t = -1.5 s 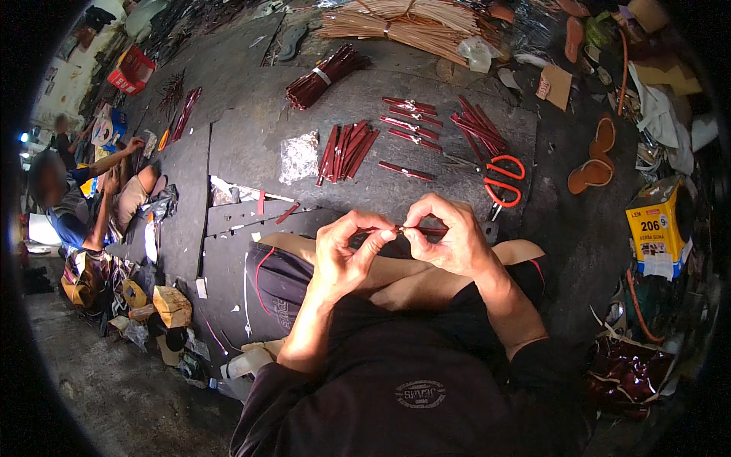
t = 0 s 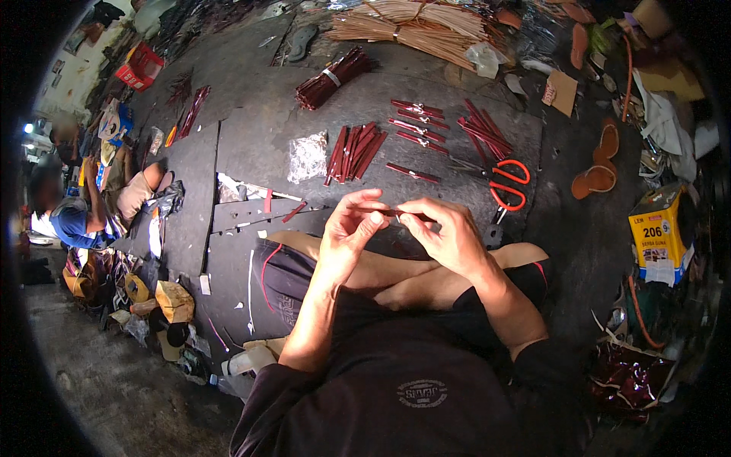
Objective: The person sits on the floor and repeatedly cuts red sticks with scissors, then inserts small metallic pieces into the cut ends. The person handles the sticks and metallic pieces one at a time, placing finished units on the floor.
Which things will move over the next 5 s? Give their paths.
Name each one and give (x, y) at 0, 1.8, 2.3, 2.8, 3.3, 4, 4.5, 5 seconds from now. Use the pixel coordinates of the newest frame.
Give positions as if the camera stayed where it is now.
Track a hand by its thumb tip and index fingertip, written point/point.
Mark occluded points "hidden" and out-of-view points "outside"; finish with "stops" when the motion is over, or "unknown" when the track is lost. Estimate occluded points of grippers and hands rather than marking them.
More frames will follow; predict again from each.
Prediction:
red strap with metal ornament: (391, 213) (391, 169) (389, 206) (392, 198) (397, 207) (405, 218) (403, 217) (405, 212)
left hand: (375, 213)/(379, 203) (359, 204)/(377, 200) (374, 201)/(376, 208) (377, 194)/(376, 201) (387, 208)/(387, 195) (390, 217)/(391, 207) (396, 218)/(393, 207) (398, 218)/(394, 208)
right hand: (409, 221)/(403, 207) (420, 199)/(409, 196) (396, 218)/(400, 201) (399, 211)/(404, 197) (416, 219)/(417, 203) (414, 225)/(407, 212) (415, 220)/(410, 214) (410, 217)/(409, 211)

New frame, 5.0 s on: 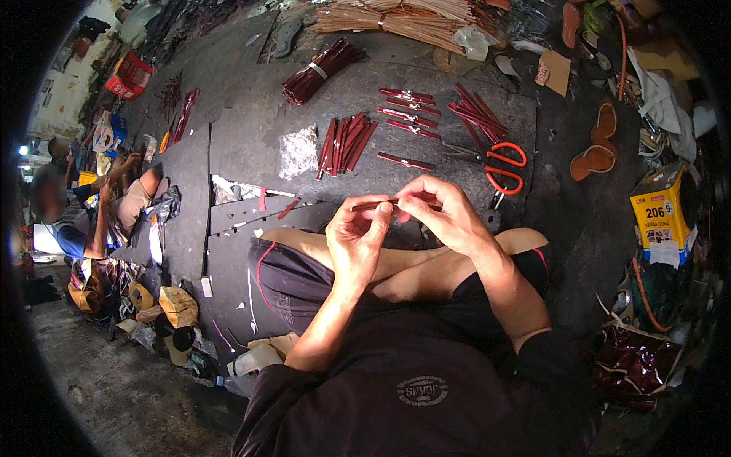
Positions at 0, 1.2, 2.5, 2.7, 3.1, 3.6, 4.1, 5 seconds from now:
red strap with metal ornament: (395, 202) (385, 197) (385, 207) (370, 197) (386, 175) (383, 150) (383, 140) (406, 109)
left hand: (388, 209)/(384, 199) (376, 200)/(361, 175) (376, 207)/(363, 192) (356, 198)/(350, 188) (342, 199)/(350, 189) (372, 188)/(381, 181) (330, 164)/(327, 156) (365, 186)/(362, 180)
right hand: (401, 207)/(400, 201) (399, 205)/(398, 194) (400, 206)/(400, 202) (417, 191)/(414, 188) (434, 173)/(422, 168) (415, 175)/(404, 174) (429, 146)/(425, 145) (437, 109)/(439, 106)

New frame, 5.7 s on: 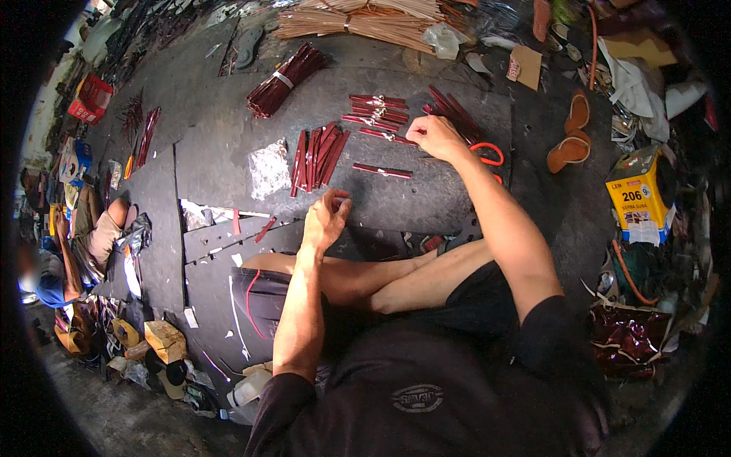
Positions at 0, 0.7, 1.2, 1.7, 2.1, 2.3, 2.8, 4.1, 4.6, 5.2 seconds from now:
plain red strap: hidden hidden (442, 111) (386, 193) (378, 183) (381, 180) (387, 184) (380, 181) (380, 181) (384, 185)
left hand: (348, 202)/(344, 195) (338, 174)/(336, 169) (339, 171)/(341, 168) (348, 184)/(352, 186) (341, 182)/(345, 178) (345, 181)/(347, 178) (345, 167)/(339, 163) (355, 179)/(348, 177) (354, 181)/(349, 177) (357, 172)/(356, 167)
right hand: (409, 136)/(413, 133) (471, 121)/(475, 118) (456, 117)/(460, 114) (418, 193)/(417, 194) (415, 179)/(409, 180) (416, 179)/(411, 182) (410, 189)/(408, 187) stops

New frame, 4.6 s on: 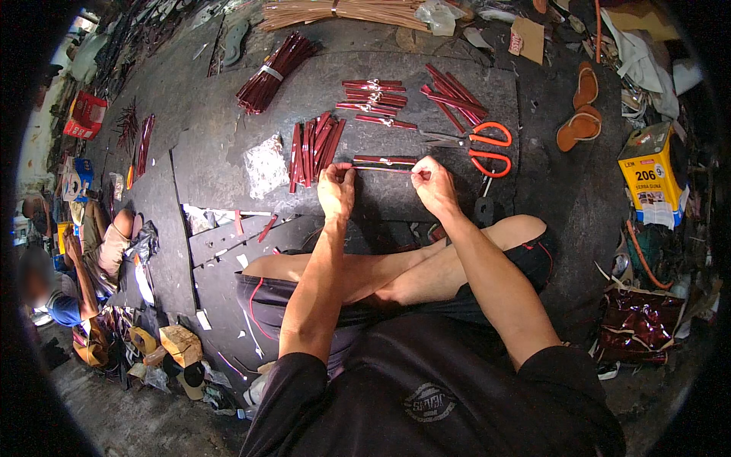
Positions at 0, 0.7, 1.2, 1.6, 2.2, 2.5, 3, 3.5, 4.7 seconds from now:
left hand: (354, 171)/(348, 167) (356, 162)/(354, 157) (356, 156)/(353, 156) (356, 157)/(353, 154) (357, 162)/(356, 155) (352, 161)/(354, 155) (352, 162)/(355, 155) (357, 159)/(356, 154) (348, 162)/(345, 158)
right hand: (414, 175)/(416, 171) (412, 177)/(417, 171) (413, 177)/(417, 172) (413, 177)/(417, 171) (414, 173)/(418, 168) (416, 168)/(418, 164) (418, 167)/(419, 163) (417, 166)/(418, 162) (427, 159)/(427, 149)

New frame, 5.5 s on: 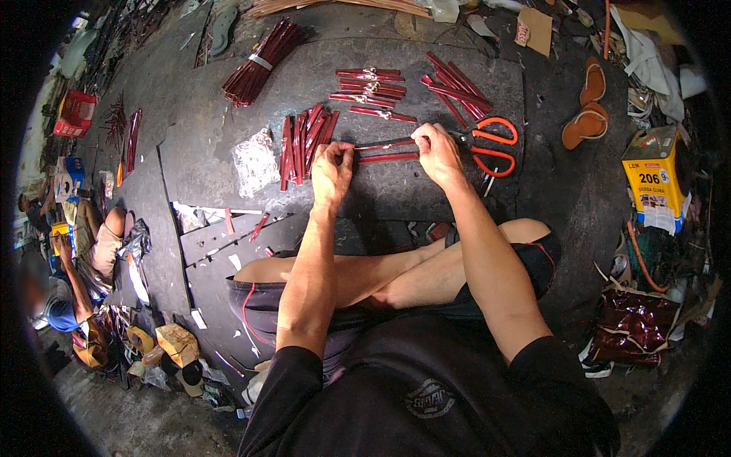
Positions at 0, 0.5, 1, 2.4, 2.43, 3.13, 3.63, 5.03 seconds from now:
left hand: (352, 151)/(350, 147) (350, 152)/(347, 147) (356, 160)/(353, 149) (353, 161)/(349, 156) (353, 161)/(350, 156) (337, 161)/(334, 152) (390, 186)/(374, 154) (389, 186)/(370, 157)
right hand: (421, 138)/(418, 133) (416, 148)/(415, 141) (417, 151)/(415, 144) (415, 152)/(414, 146) (415, 151)/(414, 146) (404, 156)/(400, 150) (408, 155)/(400, 149) (479, 155)/(484, 122)

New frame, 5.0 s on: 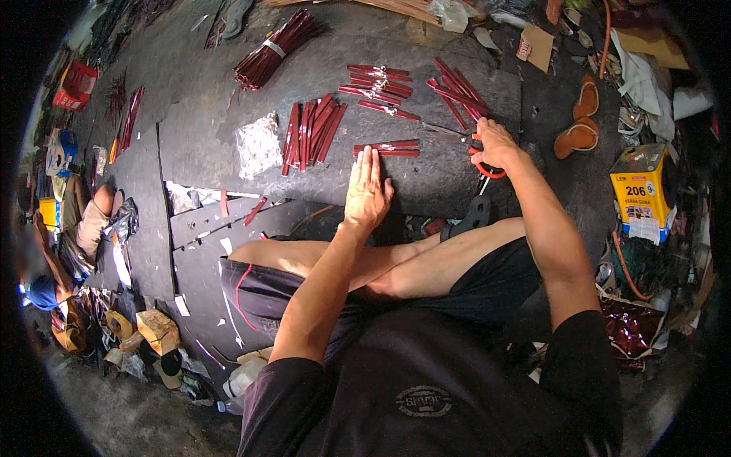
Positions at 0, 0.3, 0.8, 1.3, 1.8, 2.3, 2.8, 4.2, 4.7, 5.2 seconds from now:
red strap with metal ornament: (387, 145) (387, 145) (387, 145) (386, 146) (393, 114) (398, 110) (390, 129) (385, 146) stops
orange-handled scissors: (477, 145) (479, 144) (455, 145) (464, 140) stops
right hand: (475, 158)/(482, 128) (488, 161)/(491, 138) (460, 155)/(471, 144) (414, 145)/(412, 141) (440, 126)/(427, 121) (421, 147)/(408, 145) (431, 136)/(430, 139) (410, 148)/(409, 143) stops

